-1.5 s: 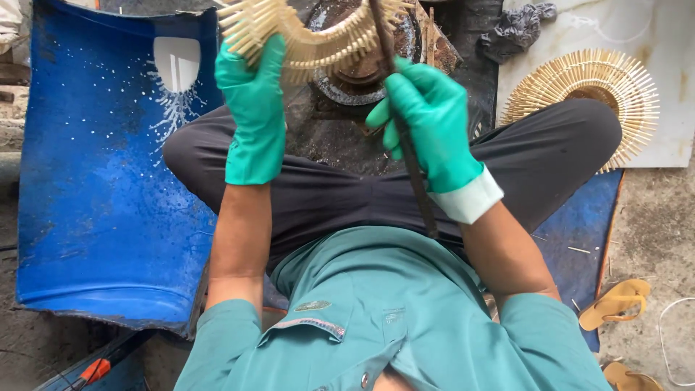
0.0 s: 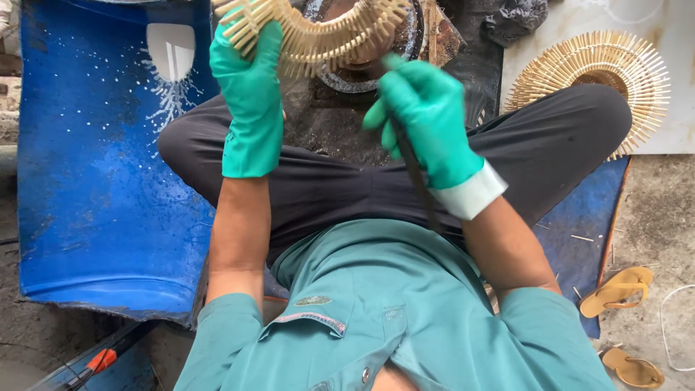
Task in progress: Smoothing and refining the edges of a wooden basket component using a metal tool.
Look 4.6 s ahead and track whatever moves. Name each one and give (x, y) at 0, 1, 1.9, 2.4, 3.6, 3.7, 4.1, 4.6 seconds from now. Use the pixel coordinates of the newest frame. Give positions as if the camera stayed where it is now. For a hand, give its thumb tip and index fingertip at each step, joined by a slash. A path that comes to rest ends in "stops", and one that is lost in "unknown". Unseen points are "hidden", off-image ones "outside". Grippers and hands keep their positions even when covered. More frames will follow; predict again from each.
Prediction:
round bamboo spoke basket: (313, 20) (324, 26) (312, 28) (318, 31) (350, 70) (350, 72) (345, 75) (345, 72)
long flat metal file: (404, 133) (389, 120) (400, 118) (406, 123) (421, 77) (419, 77) (417, 78) (443, 73)
left hand: (274, 29)/(262, 16) (281, 34)/(268, 16) (277, 35)/(264, 17) (277, 33)/(266, 18) (315, 93)/(297, 77) (316, 94)/(296, 78) (352, 99)/(328, 58) (353, 102)/(366, 47)
right hand: (387, 80)/(380, 65) (375, 105)/(365, 89) (391, 71)/(381, 55) (387, 84)/(379, 64) (395, 67)/(402, 65) (393, 66)/(401, 64) (390, 69)/(400, 66) (449, 47)/(443, 47)

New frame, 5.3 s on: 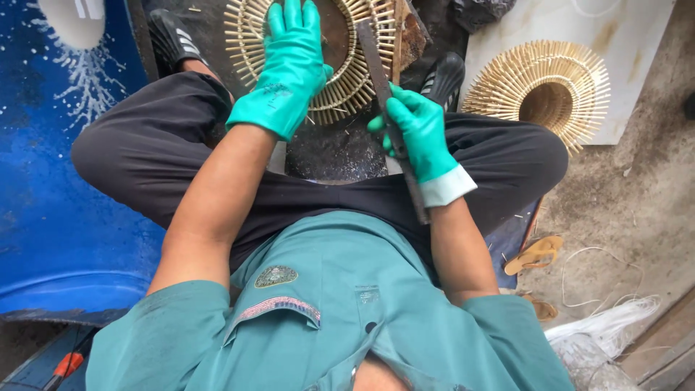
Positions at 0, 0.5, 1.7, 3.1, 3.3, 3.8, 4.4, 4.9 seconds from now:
round bamboo spoke basket: (313, 39) (314, 40) (322, 42) (317, 30) (316, 25) (315, 28) (322, 29) (320, 30)
long flat metal file: (393, 124) (392, 143) (406, 125) (417, 130) (419, 136) (404, 139) (420, 131) (420, 125)
left hand: (329, 71)/(307, 0) (328, 71)/(309, 0) (332, 75)/(318, 1) (331, 61)/outside (330, 55)/outside (336, 60)/(327, 2) (330, 66)/(336, 9) (332, 63)/(339, 22)
right hand: (401, 99)/(397, 81) (400, 134)/(389, 120) (402, 106)/(396, 90) (419, 105)/(413, 104) (433, 111)/(428, 99) (412, 117)/(405, 100) (423, 114)/(417, 100) (422, 107)/(418, 94)

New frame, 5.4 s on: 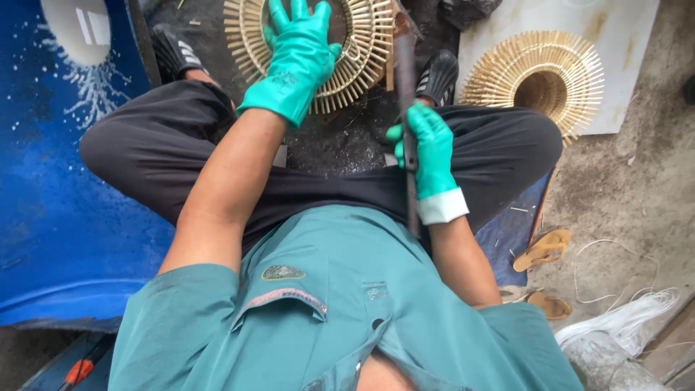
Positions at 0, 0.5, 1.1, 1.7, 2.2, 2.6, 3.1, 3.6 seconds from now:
long flat metal file: (408, 133) (415, 127) (405, 128) (406, 134) (408, 129) (402, 133) (405, 130) (514, 98)
left hand: (337, 47)/outside (334, 59)/(332, 11) (332, 59)/outside (331, 59)/outside (328, 64)/(333, 9) (326, 73)/(334, 26) (325, 73)/(335, 30) (309, 67)/(334, 37)
right hand: (408, 113)/(400, 106) (416, 106)/(411, 98) (413, 102)/(409, 96) (399, 110)/(394, 101) (409, 107)/(404, 100) (411, 102)/(406, 94) (400, 104)/(394, 99) (516, 73)/(499, 60)

